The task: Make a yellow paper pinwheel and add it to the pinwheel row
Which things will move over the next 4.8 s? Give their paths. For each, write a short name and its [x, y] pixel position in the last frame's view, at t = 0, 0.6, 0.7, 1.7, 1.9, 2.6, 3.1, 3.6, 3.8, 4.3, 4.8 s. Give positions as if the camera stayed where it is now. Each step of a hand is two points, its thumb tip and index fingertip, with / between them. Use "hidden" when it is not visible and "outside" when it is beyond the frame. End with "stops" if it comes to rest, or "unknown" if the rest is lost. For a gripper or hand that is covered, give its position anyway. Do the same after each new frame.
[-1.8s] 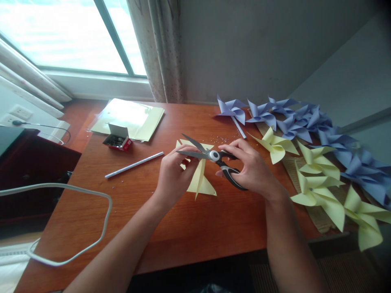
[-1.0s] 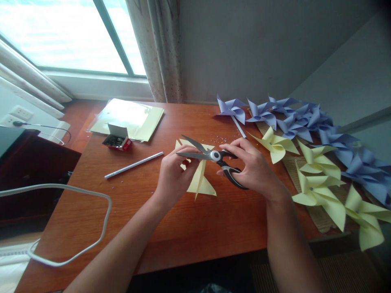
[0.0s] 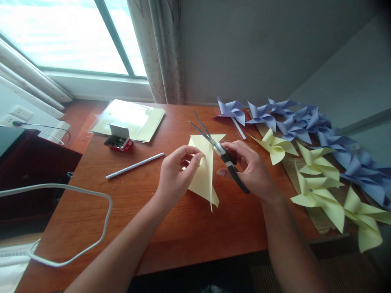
black-handled scissors: [221, 151] [212, 157] [211, 158] [224, 145] [223, 146] [220, 151] [216, 156] stops
yellow paper square with diagonal slits: [204, 169] [203, 168] [204, 170] [204, 186] [203, 190] [193, 175] [194, 166] stops
left hand: [203, 155]/[202, 158] [205, 157]/[204, 154] [205, 157]/[203, 155] [213, 167]/[213, 168] [214, 167]/[213, 168] [201, 154]/[199, 155] [198, 154]/[201, 152] stops
right hand: [215, 171]/[217, 150] [211, 175]/[210, 154] [210, 177]/[209, 156] [211, 163]/[215, 146] [211, 164]/[217, 146] [215, 171]/[220, 146] [217, 171]/[218, 146] [218, 169]/[219, 144] [217, 170]/[220, 144] stops

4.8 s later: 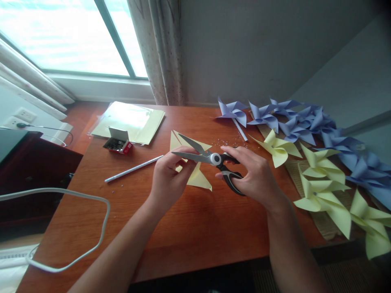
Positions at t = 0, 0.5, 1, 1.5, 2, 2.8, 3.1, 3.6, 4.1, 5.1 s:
black-handled scissors: [217, 160] [216, 161] [216, 160] [216, 160] [235, 143] [236, 147] [238, 149] [239, 151] [238, 152] [239, 154]
yellow paper square with diagonal slits: [195, 170] [195, 170] [195, 171] [196, 170] [193, 178] [193, 187] [193, 189] [194, 192] stops
left hand: [198, 160]/[202, 158] [198, 161]/[203, 157] [198, 161]/[203, 157] [198, 160]/[202, 159] [200, 157]/[197, 156] [207, 165]/[199, 167] [209, 166]/[200, 169] stops
right hand: [216, 175]/[219, 149] [216, 177]/[219, 149] [216, 177]/[218, 151] [216, 177]/[217, 152] [234, 156]/[232, 151] [240, 159]/[241, 157] [243, 160]/[243, 156] [244, 162]/[246, 155] [245, 164]/[246, 156] [232, 158]/[230, 153]

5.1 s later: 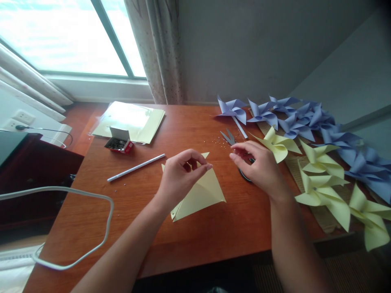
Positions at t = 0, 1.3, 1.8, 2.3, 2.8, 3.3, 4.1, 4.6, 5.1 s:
yellow paper square with diagonal slits: [198, 189] [198, 188] [198, 189] [199, 190] [201, 173] [208, 164] [205, 167] [201, 170] [204, 194]
left hand: [212, 166]/[204, 167] [207, 162]/[205, 163] [211, 164]/[208, 167] [213, 165]/[211, 170] [171, 137]/[165, 131] [187, 146]/[186, 144] [189, 146]/[185, 151] [189, 148]/[187, 149] [206, 168]/[206, 166]
right hand: [232, 155]/[231, 150] [211, 167]/[210, 169] [212, 166]/[213, 169] [212, 167]/[214, 170] [224, 156]/[225, 159] [235, 150]/[237, 151] [232, 152]/[233, 153] [232, 151]/[232, 152] [210, 166]/[208, 164]

